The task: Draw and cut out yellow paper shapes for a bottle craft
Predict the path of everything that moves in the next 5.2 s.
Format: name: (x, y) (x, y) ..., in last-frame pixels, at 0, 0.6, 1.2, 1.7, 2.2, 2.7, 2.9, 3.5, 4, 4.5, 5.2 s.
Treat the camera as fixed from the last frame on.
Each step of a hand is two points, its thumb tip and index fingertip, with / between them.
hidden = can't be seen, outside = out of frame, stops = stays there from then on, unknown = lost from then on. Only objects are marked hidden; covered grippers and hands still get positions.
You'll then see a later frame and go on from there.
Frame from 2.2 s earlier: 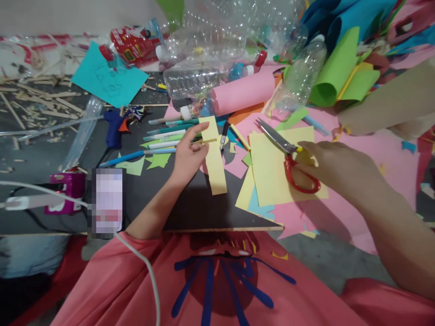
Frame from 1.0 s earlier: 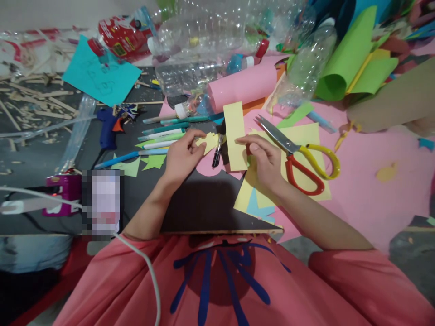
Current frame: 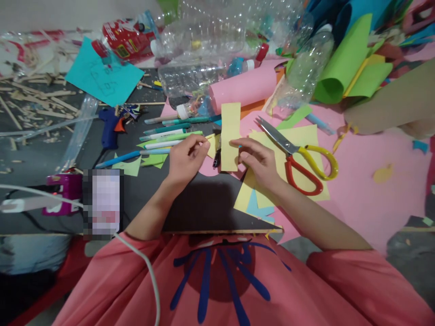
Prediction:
long yellow paper strip: (230, 137) (186, 129) (194, 114) (191, 118) (204, 137) (204, 136) (208, 135) (208, 137) (207, 139) stops
plastic bottle wrapped in pink paper: (234, 91) (234, 91) (233, 90) (272, 81) (301, 116) (298, 119) (298, 118) (292, 118) (288, 118) (285, 119) (284, 121)
left hand: (209, 143)/(207, 148) (186, 126)/(185, 137) (190, 121)/(187, 125) (197, 133)/(194, 138) (208, 135)/(203, 147) (207, 136)/(201, 150) (202, 134)/(208, 141) (219, 151)/(212, 136) (219, 153)/(214, 133) (217, 153)/(211, 133) (218, 153)/(209, 134)
right hand: (239, 154)/(227, 147) (227, 164)/(220, 159) (231, 156)/(226, 155) (234, 155)/(234, 138) (258, 137)/(248, 122) (256, 143)/(242, 128) (257, 142)/(244, 120) (260, 137)/(242, 130) (260, 138)/(239, 135) (263, 138)/(244, 137) (261, 140)/(243, 136)

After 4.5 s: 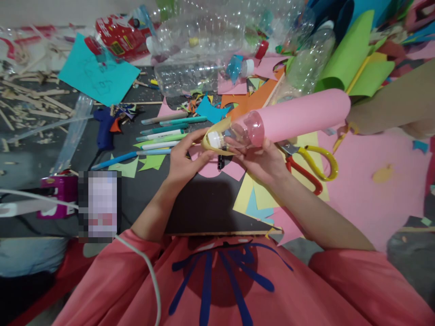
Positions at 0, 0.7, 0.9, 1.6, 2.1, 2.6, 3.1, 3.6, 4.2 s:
long yellow paper strip: (204, 140) (204, 141) (204, 142) (202, 142) (204, 145) (199, 146) (199, 147) (199, 146) (199, 150)
plastic bottle wrapped in pink paper: (285, 120) (284, 121) (283, 121) (284, 122) (282, 123) (276, 128) (267, 146) (267, 143) (267, 148)
left hand: (216, 154)/(210, 133) (216, 154)/(207, 135) (217, 155)/(208, 136) (215, 156)/(208, 136) (215, 159)/(208, 138) (214, 161)/(207, 139) (214, 161)/(210, 143) (213, 160)/(209, 141) (215, 166)/(208, 144)
right hand: (263, 139)/(244, 138) (261, 141)/(242, 137) (260, 142)/(243, 139) (258, 140)/(238, 138) (257, 145)/(233, 135) (253, 148)/(239, 148) (228, 206)/(229, 210) (226, 160)/(221, 123) (227, 168)/(223, 132)

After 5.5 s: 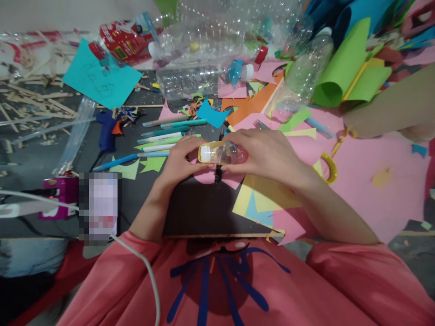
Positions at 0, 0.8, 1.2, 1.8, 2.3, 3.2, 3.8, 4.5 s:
long yellow paper strip: (199, 153) (200, 148) (201, 145) (201, 145) (202, 146) (203, 145) (204, 145) (200, 150)
left hand: (216, 170)/(209, 150) (200, 151)/(201, 142) (205, 145)/(196, 146) (203, 141)/(197, 145) (207, 145)/(197, 144) (207, 143)/(202, 141) (209, 143)/(197, 148) (207, 143)/(195, 149)
right hand: (216, 166)/(224, 145) (217, 159)/(226, 142) (218, 158)/(226, 139) (219, 158)/(227, 140) (218, 160)/(226, 140) (219, 155)/(228, 138) (219, 157)/(227, 137) (219, 162)/(222, 143)

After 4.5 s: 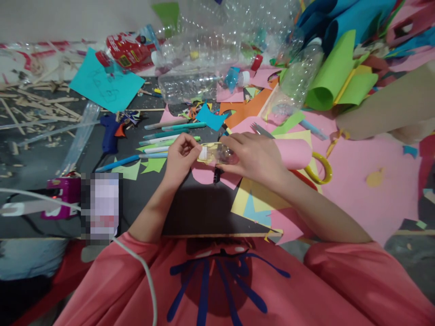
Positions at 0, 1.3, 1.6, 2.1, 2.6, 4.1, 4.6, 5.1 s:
long yellow paper strip: (199, 151) (200, 154) (201, 154) (200, 153) (204, 142) stops
left hand: (206, 145)/(195, 151) (204, 146)/(200, 151) (203, 147)/(199, 150) (204, 146)/(198, 150) (208, 152)/(205, 148) (206, 152)/(199, 148) (209, 150)/(206, 148) (208, 150)/(205, 151)
right hand: (218, 163)/(221, 145) (213, 166)/(222, 149) (214, 166)/(221, 148) (216, 164)/(222, 146) (220, 156)/(226, 137) stops

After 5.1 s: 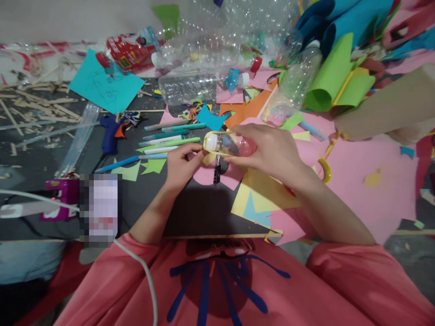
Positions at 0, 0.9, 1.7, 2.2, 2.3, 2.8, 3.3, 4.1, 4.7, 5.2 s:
long yellow paper strip: (205, 142) (203, 144) (202, 151) (202, 151) (201, 151) (201, 153) (201, 154) (202, 152) (190, 139) (186, 140)
plastic bottle wrapped in pink paper: (266, 149) (264, 149) (264, 153) (263, 152) (263, 152) (262, 152) (263, 153) (262, 152) (265, 122) (267, 117)
left hand: (208, 151)/(205, 152) (206, 155)/(207, 138) (212, 165)/(207, 145) (212, 165)/(208, 145) (213, 164)/(209, 145) (217, 167)/(211, 147) (218, 169)/(210, 150) (205, 151)/(207, 146) (193, 138)/(194, 136) (189, 136)/(198, 144)
right hand: (221, 157)/(226, 135) (221, 158)/(226, 140) (218, 163)/(223, 144) (217, 163)/(221, 141) (218, 163)/(223, 144) (219, 166)/(224, 142) (221, 167)/(221, 136) (219, 164)/(225, 145) (225, 132)/(234, 113) (219, 119)/(217, 115)

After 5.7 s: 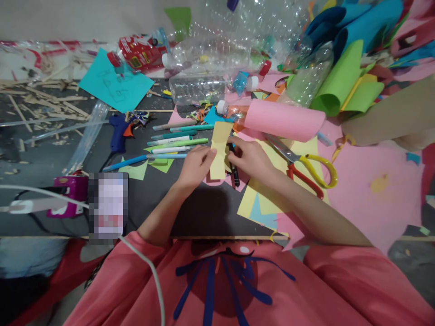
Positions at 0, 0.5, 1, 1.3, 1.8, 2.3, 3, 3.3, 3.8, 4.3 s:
long yellow paper strip: (219, 150) (221, 154) (231, 161) (228, 160) (226, 163) stops
black pen: (233, 164) (233, 165) (252, 169) (250, 168) (252, 162) (271, 161) (255, 167) stops
left hand: (219, 148)/(206, 165) (217, 152)/(213, 166) (224, 161)/(215, 171) (222, 166)/(225, 155) (223, 174)/(222, 143) (224, 178)/(224, 145) (226, 180)/(222, 142) stops
right hand: (232, 154)/(222, 146) (234, 160)/(232, 157) (230, 160)/(234, 159) (229, 160)/(233, 161) (230, 157)/(233, 160) (236, 153)/(235, 155) (225, 165)/(226, 168) (224, 165)/(227, 169) stops

